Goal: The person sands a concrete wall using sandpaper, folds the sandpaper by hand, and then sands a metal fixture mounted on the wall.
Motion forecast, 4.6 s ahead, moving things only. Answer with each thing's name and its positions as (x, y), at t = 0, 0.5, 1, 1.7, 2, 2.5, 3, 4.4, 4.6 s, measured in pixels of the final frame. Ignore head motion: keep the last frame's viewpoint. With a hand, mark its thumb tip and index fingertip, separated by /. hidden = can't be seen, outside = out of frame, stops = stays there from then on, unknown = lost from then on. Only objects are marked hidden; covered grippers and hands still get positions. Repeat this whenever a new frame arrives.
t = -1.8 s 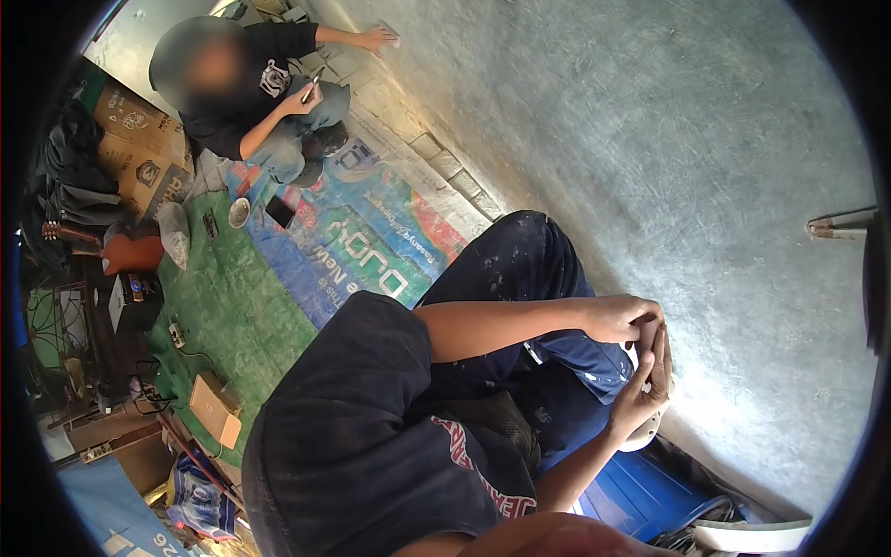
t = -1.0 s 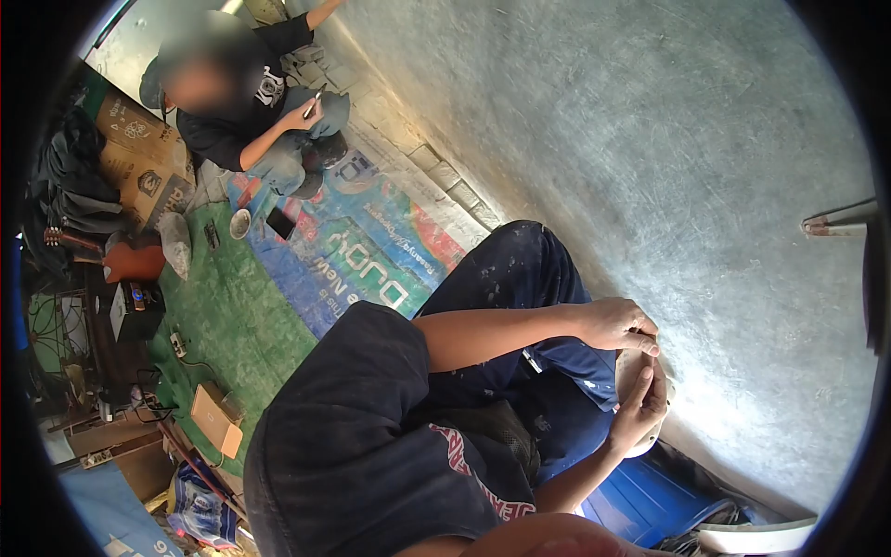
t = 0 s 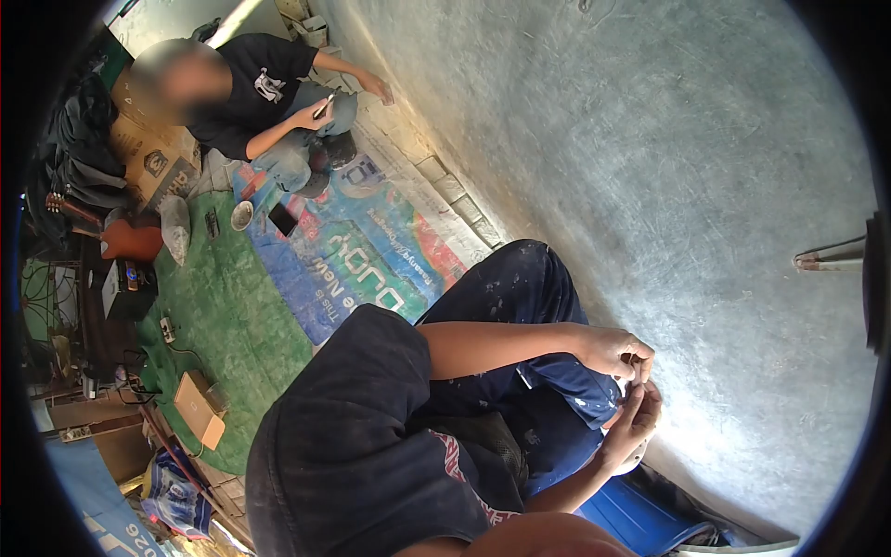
brown sandpaper piece: (638, 379) (634, 371) (629, 405) (632, 442) (631, 478) (604, 484) (593, 505) (638, 352) (640, 346)
left hand: (636, 381)/(640, 378) (629, 380)/(642, 377) (642, 406)/(645, 403) (635, 448)/(650, 445) (639, 480)/(647, 478) (597, 494)/(606, 490) (608, 500)/(602, 483) (652, 331)/(644, 341) (649, 325)/(641, 336)
right hand: (642, 389)/(639, 382) (630, 387)/(636, 381) (643, 409)/(629, 393) (626, 442)/(624, 424) (627, 478)/(623, 461) (593, 502)/(587, 489) (609, 523)/(629, 514) (643, 359)/(651, 353) (648, 349)/(653, 341)

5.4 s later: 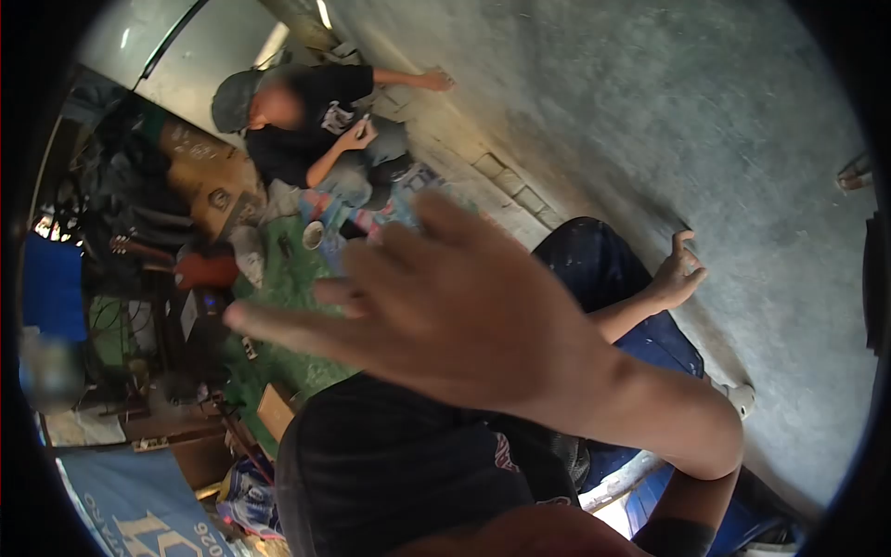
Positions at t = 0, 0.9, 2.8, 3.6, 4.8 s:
brown sandpaper piece: hidden hidden hidden (748, 318) (716, 303)
left hand: (701, 270)/(690, 234) (699, 282)/(685, 223) (705, 283)/(696, 224) (717, 302)/(730, 247) (720, 289)/(722, 283)
right hand: (373, 308)/(285, 289) (434, 322)/(361, 256) (249, 303)/(245, 275) (752, 316)/(754, 312) (719, 295)/(723, 284)

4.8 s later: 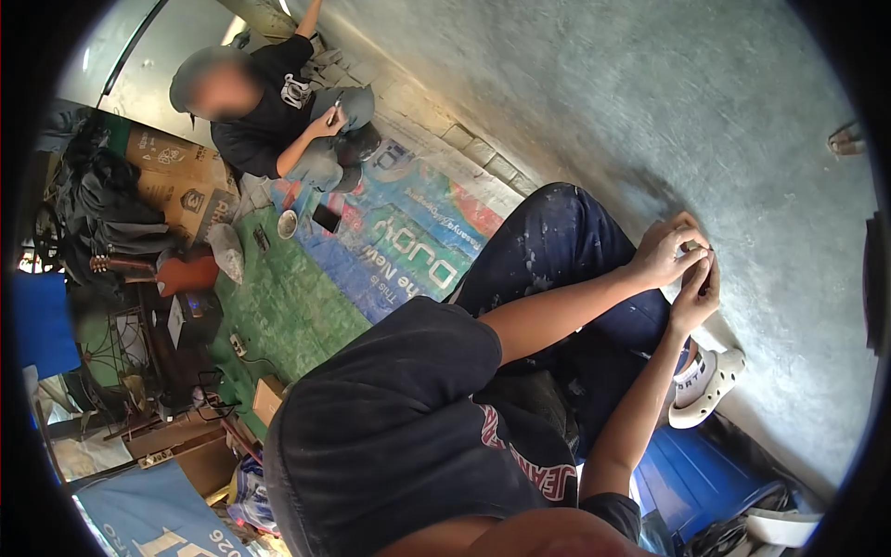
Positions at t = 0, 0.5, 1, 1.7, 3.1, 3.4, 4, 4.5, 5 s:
brown sandpaper piece: (700, 269) (705, 270) (699, 265) (697, 248) (695, 251) (692, 250) (694, 256) stops
left hand: (705, 254)/(706, 248) (701, 253)/(697, 246) (698, 246)/(691, 237) (695, 229)/(693, 230) (685, 224)/(680, 232) (689, 227)/(685, 230) (692, 233)/(688, 236) (689, 228)/(687, 227) (692, 233)/(684, 237)
right hand: (704, 260)/(707, 249) (703, 260)/(714, 250) (706, 261)/(713, 251) (712, 265)/(716, 260) (534, 279)/(514, 237) (197, 471)/(212, 457) (187, 493)/(199, 481) (531, 234)/(517, 201) (704, 282)/(725, 274)

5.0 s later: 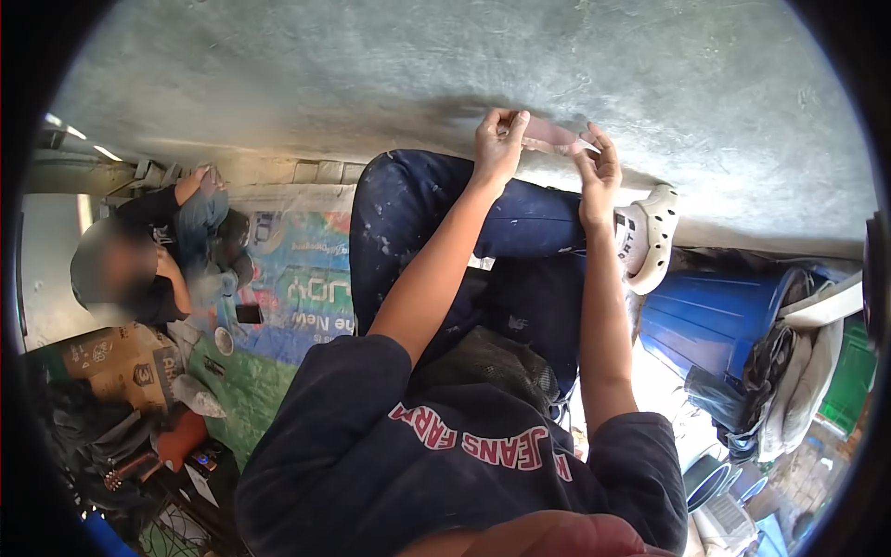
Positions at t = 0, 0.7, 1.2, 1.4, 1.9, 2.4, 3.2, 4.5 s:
brown sandpaper piece: (548, 135) (562, 142) (566, 144) (570, 139) (561, 143) (558, 141) (556, 140) (566, 142)
left hand: (526, 112)/(523, 121) (553, 136)/(553, 120) (548, 130)/(546, 107) (553, 139)/(552, 116) (547, 124)/(554, 127) (541, 123)/(541, 113) (541, 121)/(541, 115) (550, 126)/(553, 119)
right hand: (569, 148)/(589, 126) (586, 142)/(580, 127) (592, 144)/(580, 134) (578, 147)/(582, 127) (579, 146)/(580, 132) (570, 148)/(569, 143) (577, 145)/(583, 151) (587, 147)/(592, 160)

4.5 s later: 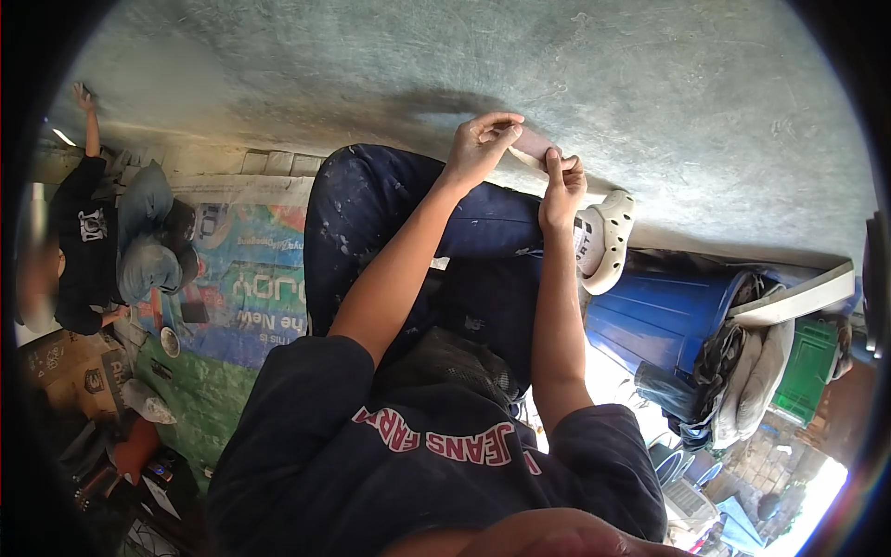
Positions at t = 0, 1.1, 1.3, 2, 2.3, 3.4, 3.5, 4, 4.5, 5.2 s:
left hand: (520, 130)/(522, 122) (520, 136)/(510, 142) (524, 129)/(517, 140) (521, 133)/(509, 142) (522, 136)/(512, 144) (530, 142)/(523, 148) (529, 144)/(523, 149) (527, 142)/(525, 145) (522, 135)/(506, 135) (521, 137)/(509, 134)
right hand: (553, 152)/(556, 165) (564, 152)/(559, 161) (559, 152)/(557, 161) (558, 151)/(555, 158) (544, 152)/(541, 150) (555, 148)/(546, 142) (558, 149)/(547, 145) (559, 149)/(550, 144) stops

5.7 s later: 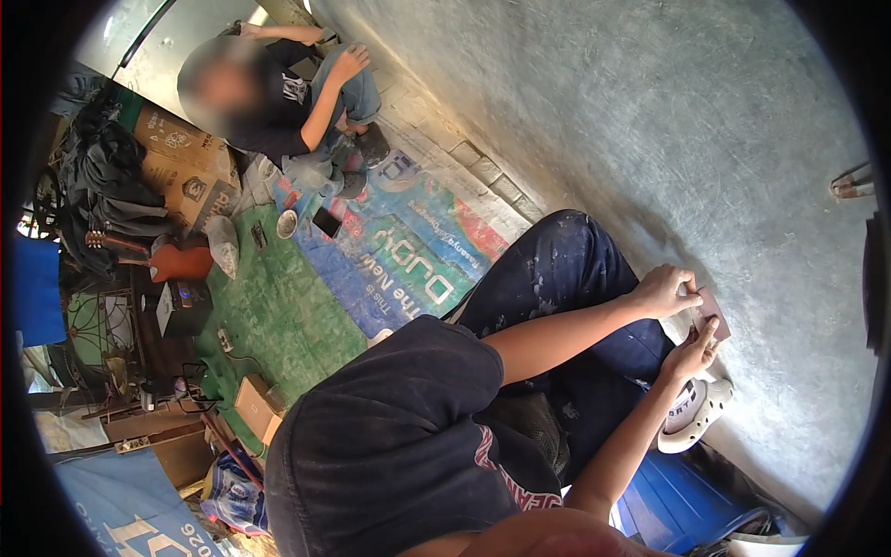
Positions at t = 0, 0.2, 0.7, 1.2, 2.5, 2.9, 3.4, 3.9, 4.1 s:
brown sandpaper piece: (710, 313) (707, 311) (705, 315) (707, 314) (706, 295) (708, 309) (712, 317) (712, 314) (706, 303)
left hand: (700, 301)/(690, 293) (698, 296)/(685, 295) (701, 303)/(697, 300) (700, 315)/(708, 295) (694, 302)/(682, 314) (685, 309)/(682, 312) (691, 308)/(687, 307) (704, 305)/(700, 294) (704, 318)/(696, 300)
right hand: (715, 322)/(715, 316) (712, 320)/(710, 313) (705, 314)/(702, 307) (711, 318)/(706, 307) (725, 334)/(707, 298) (710, 316)/(704, 299) (715, 321)/(708, 305) (707, 313)/(710, 308) (692, 306)/(700, 302)

